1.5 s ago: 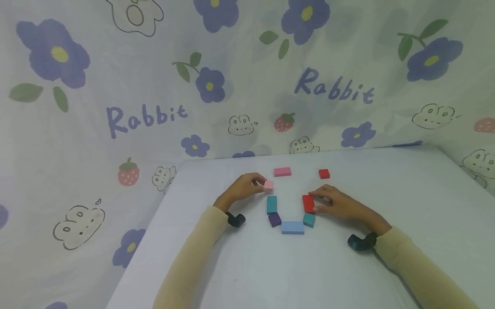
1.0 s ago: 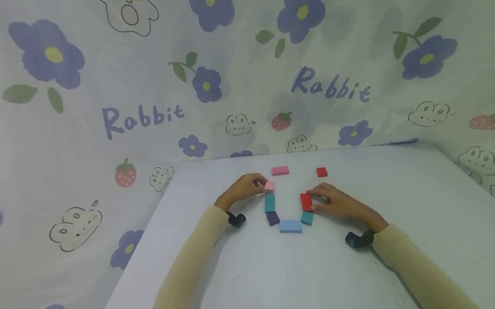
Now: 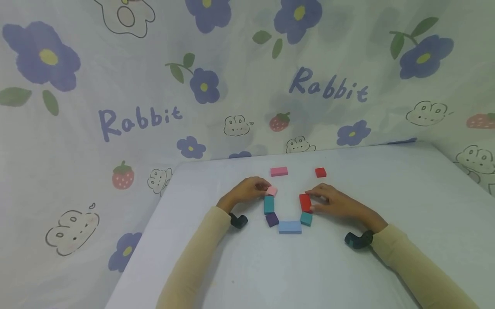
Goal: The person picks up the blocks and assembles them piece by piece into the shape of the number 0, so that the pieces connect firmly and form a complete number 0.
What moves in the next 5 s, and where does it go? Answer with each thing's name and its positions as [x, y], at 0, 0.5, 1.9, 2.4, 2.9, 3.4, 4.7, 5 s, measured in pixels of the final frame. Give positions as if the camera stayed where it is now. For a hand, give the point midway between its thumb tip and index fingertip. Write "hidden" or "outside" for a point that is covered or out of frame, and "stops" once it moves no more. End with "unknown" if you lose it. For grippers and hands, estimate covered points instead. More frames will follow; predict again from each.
right hand: [301, 203] [301, 203] [301, 204] [301, 200] [305, 194] [323, 173] [319, 174] [316, 175]

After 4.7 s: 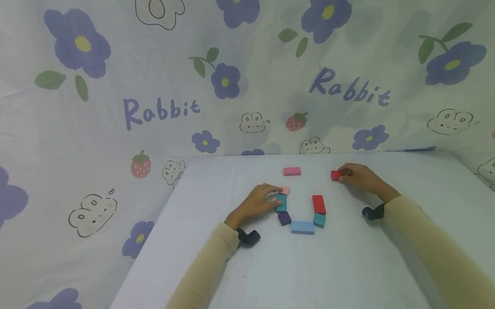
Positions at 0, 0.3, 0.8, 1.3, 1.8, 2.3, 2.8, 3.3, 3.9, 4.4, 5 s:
small red square block: [336, 175] [334, 176] [323, 181] [314, 185] [312, 189] stops
right hand: [333, 176] [330, 177] [320, 183] [310, 187] [309, 190] [309, 192] [309, 191] [308, 191] [309, 192] [308, 185] [294, 173]

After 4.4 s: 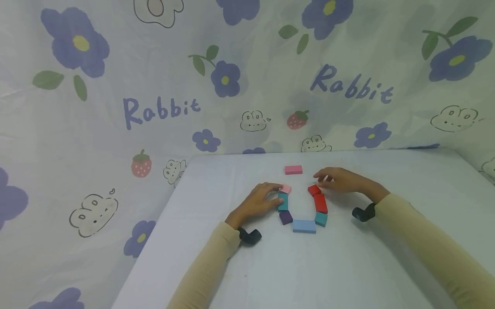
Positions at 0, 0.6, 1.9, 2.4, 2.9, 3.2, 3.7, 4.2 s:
long pink rectangular block: [293, 169] [293, 169] [292, 171] [298, 179] [298, 183] stops
right hand: [309, 184] [295, 171] [283, 173] [289, 181] [286, 187] stops

